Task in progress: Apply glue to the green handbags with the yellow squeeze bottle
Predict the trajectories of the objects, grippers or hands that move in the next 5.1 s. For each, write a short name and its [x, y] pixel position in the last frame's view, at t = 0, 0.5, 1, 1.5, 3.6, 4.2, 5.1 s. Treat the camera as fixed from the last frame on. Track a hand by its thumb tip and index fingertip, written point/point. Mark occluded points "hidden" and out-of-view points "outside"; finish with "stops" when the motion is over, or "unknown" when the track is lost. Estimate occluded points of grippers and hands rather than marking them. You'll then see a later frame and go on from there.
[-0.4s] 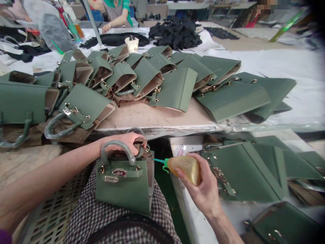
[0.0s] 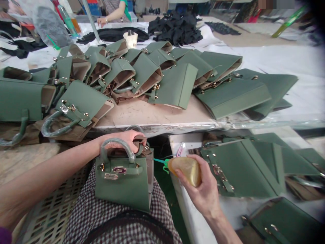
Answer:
yellow squeeze bottle: [184, 170] [181, 175] [180, 183] [182, 178] [180, 168] [172, 161] [173, 167]
green handbag: [124, 178] [124, 179] [124, 180] [124, 181] [120, 171] [118, 170] [118, 178]
left hand: [134, 152]/[144, 147] [134, 153]/[143, 147] [134, 153]/[142, 148] [135, 155]/[142, 148] [115, 172]/[126, 164] [115, 177]/[127, 170] [109, 187]/[123, 182]
right hand: [178, 168]/[187, 158] [175, 175]/[183, 162] [174, 182]/[180, 170] [176, 176]/[184, 166] [175, 165]/[183, 157] [169, 158]/[174, 153] [170, 165]/[176, 159]

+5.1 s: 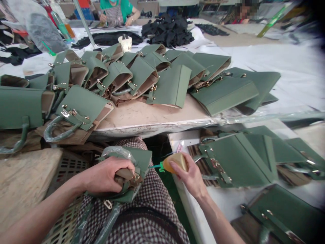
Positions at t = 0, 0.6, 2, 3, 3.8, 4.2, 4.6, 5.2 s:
yellow squeeze bottle: [174, 163] [174, 166] [176, 186] [182, 171] [178, 166] [180, 177] [179, 164] [185, 168]
green handbag: [123, 176] [126, 176] [127, 174] [130, 173] [131, 172] [131, 173] [131, 170] [132, 169]
left hand: [115, 186]/[128, 180] [115, 188]/[129, 181] [120, 184]/[129, 176] [121, 185]/[132, 178] [121, 184]/[132, 178] [122, 184]/[133, 178] [125, 182]/[136, 176] [130, 181]/[139, 175]
right hand: [172, 161]/[176, 156] [173, 160]/[174, 160] [178, 178]/[169, 180] [182, 165]/[178, 167] [177, 162]/[179, 157] [179, 171]/[177, 172] [178, 159]/[176, 160] [186, 161]/[180, 163]

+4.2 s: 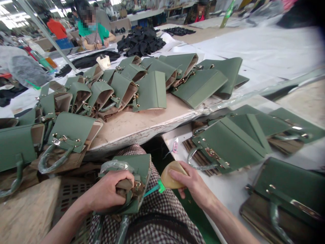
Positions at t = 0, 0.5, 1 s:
yellow squeeze bottle: [173, 176] [172, 163] [176, 165]
left hand: [119, 197]/[130, 188] [123, 194]/[132, 186] [127, 192]/[134, 184]
right hand: [170, 169]/[171, 171] [169, 158]/[169, 160] [174, 158]/[172, 161]

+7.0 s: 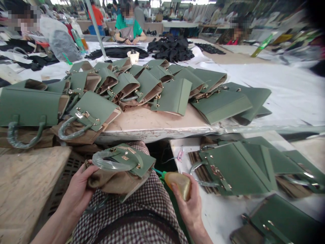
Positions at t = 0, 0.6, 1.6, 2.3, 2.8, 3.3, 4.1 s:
yellow squeeze bottle: [177, 184] [174, 182] [169, 193] [164, 203] [163, 198] [178, 186] [173, 199]
left hand: [100, 166]/[97, 160] [98, 173]/[99, 164] [100, 176]/[100, 168] [101, 179]/[102, 170] [104, 177]/[102, 171] [105, 177]/[103, 172] [104, 180]/[106, 171]
right hand: [174, 184]/[183, 176] [175, 178]/[175, 179] [168, 187]/[169, 185] [164, 197]/[162, 196] [162, 194]/[164, 185] [175, 183]/[180, 177] [174, 193]/[168, 194]

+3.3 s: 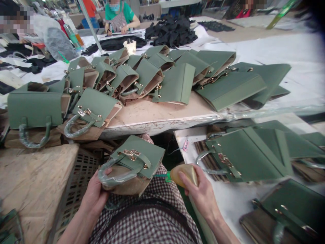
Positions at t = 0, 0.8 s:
yellow squeeze bottle: [183, 176] [179, 188]
right hand: [180, 172]/[185, 167] [180, 182]/[174, 183]

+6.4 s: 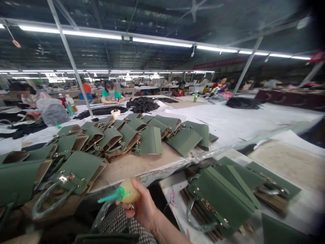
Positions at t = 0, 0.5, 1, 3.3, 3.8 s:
yellow squeeze bottle: [129, 192] [115, 194] [113, 195] hidden hidden
right hand: [134, 178]/[121, 192] [118, 181]/[107, 197] [116, 184]/[108, 192] unknown

